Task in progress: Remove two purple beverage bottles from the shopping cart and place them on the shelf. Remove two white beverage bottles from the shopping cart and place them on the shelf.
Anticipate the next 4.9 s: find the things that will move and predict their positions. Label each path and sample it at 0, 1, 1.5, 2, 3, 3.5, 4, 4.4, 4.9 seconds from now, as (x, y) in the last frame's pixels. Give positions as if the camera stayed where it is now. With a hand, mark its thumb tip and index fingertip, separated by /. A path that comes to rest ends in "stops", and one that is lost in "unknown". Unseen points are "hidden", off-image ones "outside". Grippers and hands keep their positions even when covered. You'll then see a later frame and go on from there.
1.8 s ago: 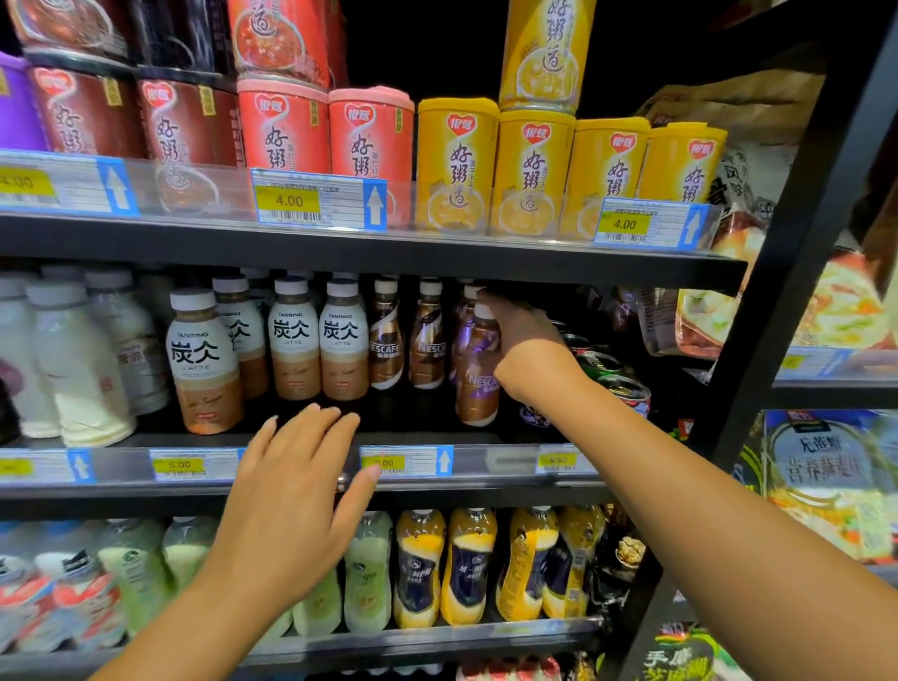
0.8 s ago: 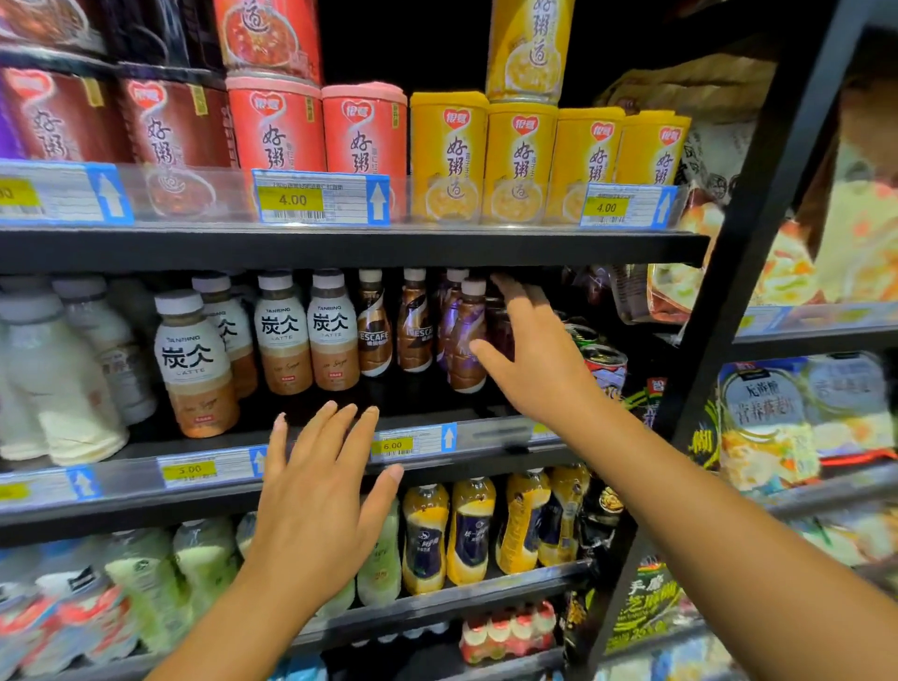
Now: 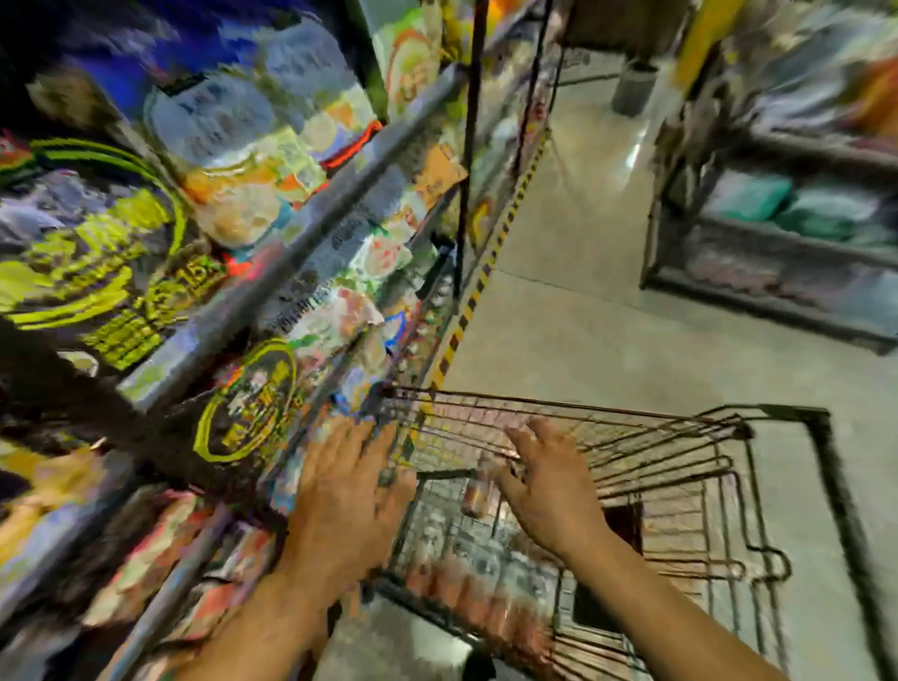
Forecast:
white latte bottle: (425, 555) (435, 547) (426, 559) (429, 537) outside hidden hidden hidden hidden
white latte bottle: (508, 597) (516, 591) (508, 590) (514, 573) outside hidden hidden hidden hidden
left hand: (411, 471)/(392, 438) (448, 554)/(426, 533) (439, 560)/(425, 538) (444, 542)/(428, 516) outside unknown
right hand: (493, 464)/(507, 433) (502, 594)/(515, 607) (498, 585)/(512, 585) (495, 573)/(524, 551) (90, 443)/(140, 315) unknown

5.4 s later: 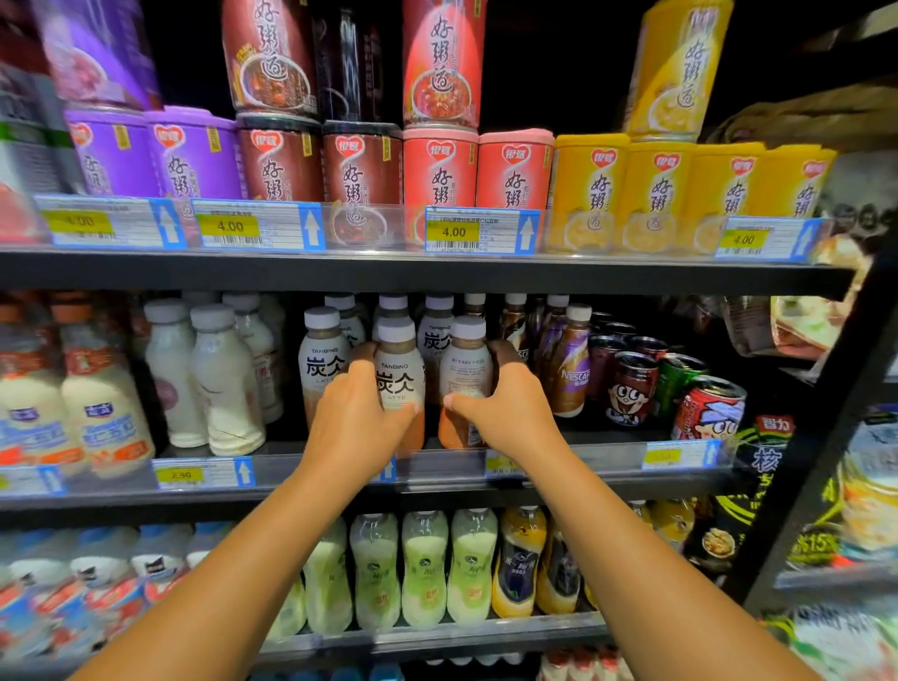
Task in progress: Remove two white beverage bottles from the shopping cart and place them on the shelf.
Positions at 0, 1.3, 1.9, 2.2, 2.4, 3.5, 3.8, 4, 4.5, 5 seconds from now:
white latte bottle: (398, 385) (395, 373) (390, 374) (389, 373) (382, 360) stops
white latte bottle: (466, 382) (451, 372) (445, 372) (444, 372) (442, 353) stops
left hand: (416, 400)/(379, 390) (394, 390)/(377, 402) (384, 389)/(360, 406) (394, 388)/(361, 404) (416, 385)/(388, 377) outside outside outside outside outside
right hand: (440, 396)/(477, 376) (454, 399)/(472, 350) (453, 400)/(467, 359) (447, 397)/(464, 385) (469, 389)/(502, 364) outside outside outside outside outside

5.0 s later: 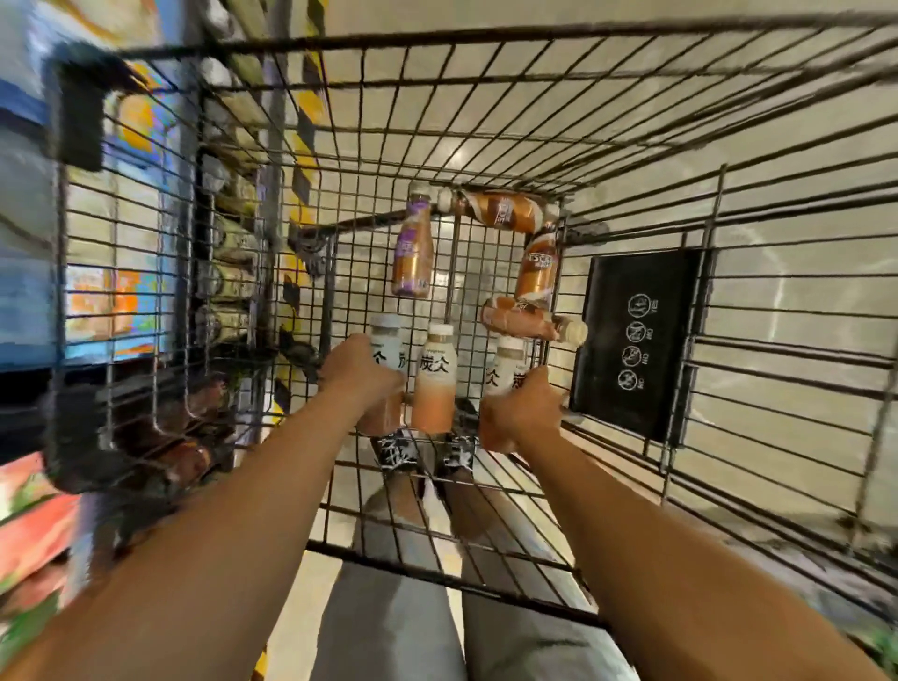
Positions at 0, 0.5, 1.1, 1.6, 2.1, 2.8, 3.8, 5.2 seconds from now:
white latte bottle: (384, 374) (260, 381) hidden hidden hidden hidden hidden hidden
white latte bottle: (504, 390) (439, 350) hidden hidden hidden hidden hidden hidden
left hand: (406, 377)/(376, 353) (287, 415)/(220, 371) unknown
right hand: (485, 397)/(518, 383) (412, 410)/(455, 347) unknown

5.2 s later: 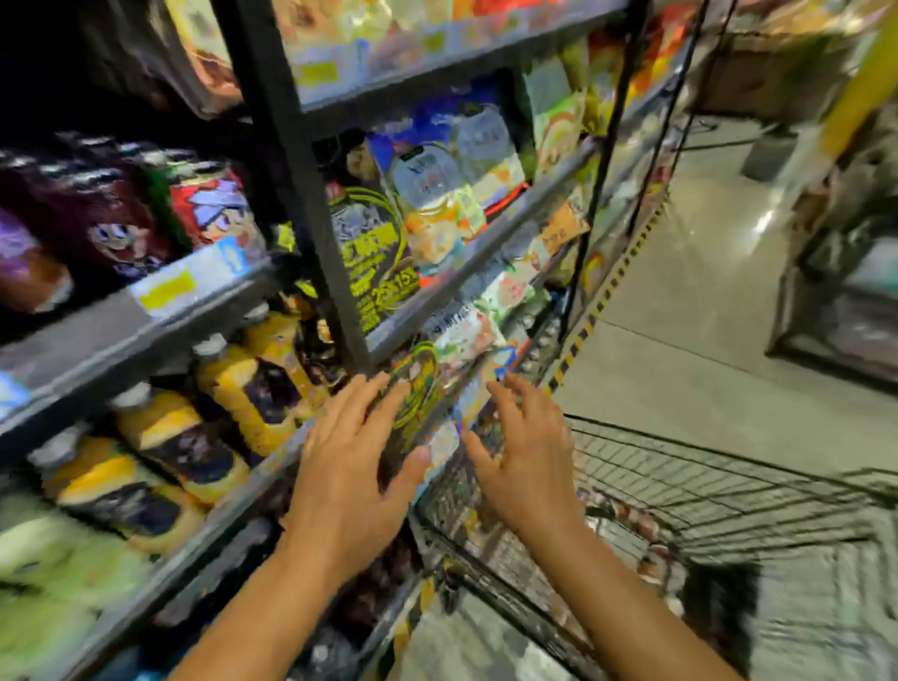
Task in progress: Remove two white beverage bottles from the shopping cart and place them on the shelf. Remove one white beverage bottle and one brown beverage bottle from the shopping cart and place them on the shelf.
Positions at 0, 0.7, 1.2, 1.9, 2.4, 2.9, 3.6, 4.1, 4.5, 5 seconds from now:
white latte bottle: hidden (605, 547) (577, 597) (569, 621) (580, 568) (556, 440) (331, 292) outside outside outside
brown Nescafe bottle: hidden (671, 524) (660, 545) (657, 561) (653, 556) (644, 438) (497, 277) (82, 290) outside outside
left hand: (424, 444)/(405, 383) (608, 492)/(591, 467) (583, 582)/(569, 566) (584, 617)/(570, 589) (593, 572)/(577, 546) (571, 457)/(547, 420) (384, 331)/(304, 262) outside outside outside
right hand: (464, 431)/(491, 385) (657, 528)/(681, 518) (656, 558)/(661, 551) (642, 566)/(667, 573) (637, 547)/(660, 564) (625, 463)/(650, 438) (473, 346)/(503, 285) (140, 374)/(143, 282) outside outside

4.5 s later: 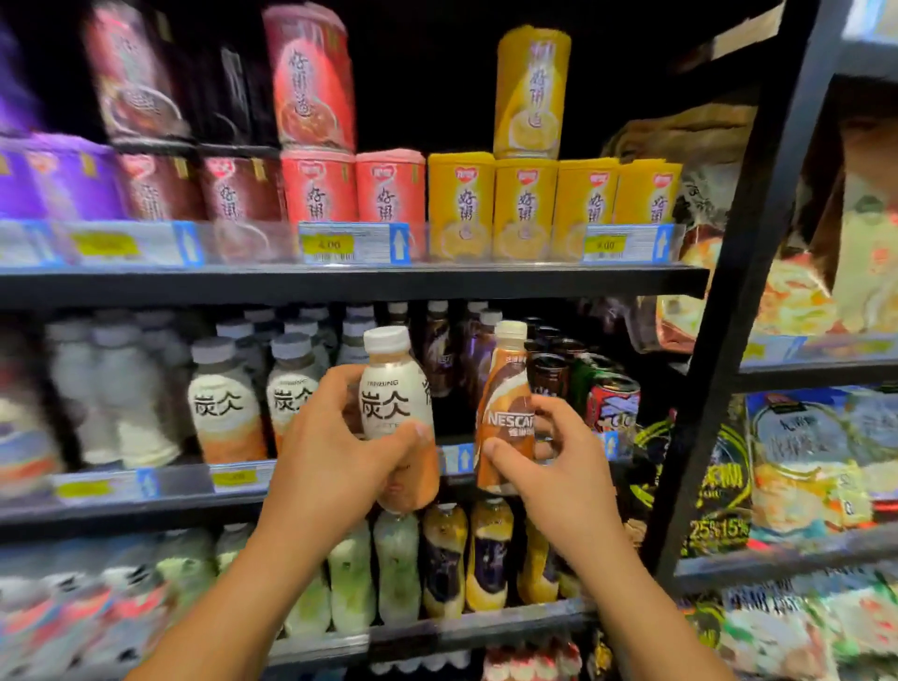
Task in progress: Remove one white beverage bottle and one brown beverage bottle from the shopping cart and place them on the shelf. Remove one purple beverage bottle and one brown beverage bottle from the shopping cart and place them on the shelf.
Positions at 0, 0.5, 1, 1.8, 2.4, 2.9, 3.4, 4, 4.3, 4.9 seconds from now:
white latte bottle: (397, 417) (376, 381) (374, 380) (376, 402) (366, 401) (367, 398) (353, 397) stops
brown Nescafe bottle: (507, 409) (470, 376) (441, 381) (438, 385) (407, 366) (401, 359) (410, 350) stops
left hand: (422, 428)/(390, 382) (403, 382)/(365, 354) (396, 383)/(355, 379) (381, 395)/(371, 360) (361, 407)/(351, 364) (364, 402)/(352, 348) (555, 503)/(551, 438) outside outside outside
right hand: (489, 441)/(515, 405) (452, 397)/(476, 369) (421, 410)/(455, 394) (431, 407)/(452, 397) (418, 404)/(428, 366) (406, 387)/(420, 350) (561, 495)/(584, 451) outside outside outside

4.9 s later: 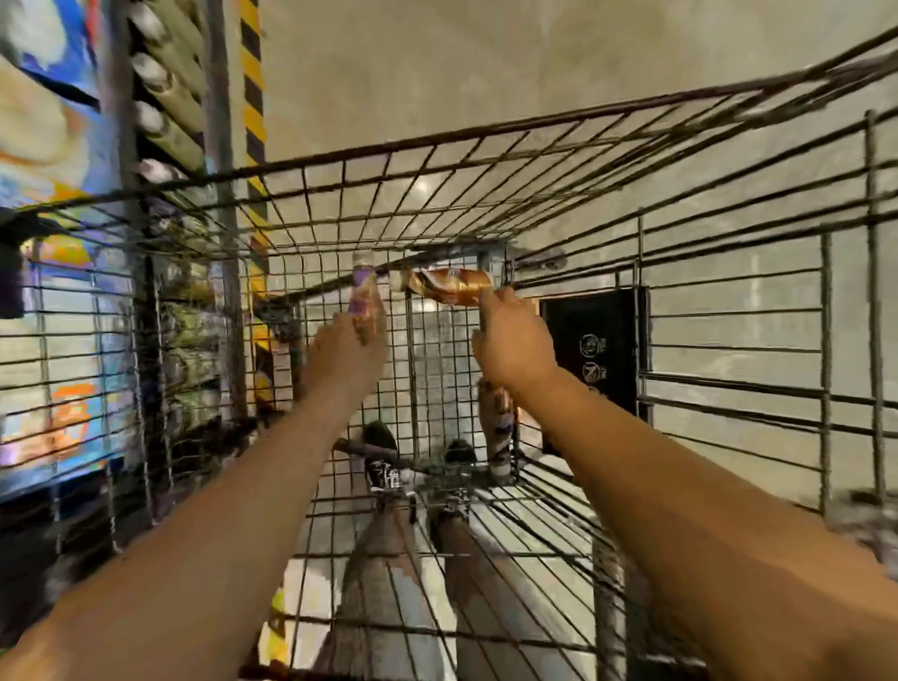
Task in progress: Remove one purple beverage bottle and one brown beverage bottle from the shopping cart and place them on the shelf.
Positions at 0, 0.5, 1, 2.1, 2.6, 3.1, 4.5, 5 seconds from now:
purple Nescafe bottle: (366, 302) (365, 305) (320, 333) hidden hidden hidden hidden hidden
brown Nescafe bottle: (452, 285) (433, 295) (434, 328) hidden hidden hidden hidden hidden
left hand: (383, 326)/(373, 333) (384, 330)/(364, 319) (356, 360)/(316, 343) unknown
right hand: (486, 341)/(483, 304) (443, 327)/(458, 295) (443, 364)/(456, 335) unknown

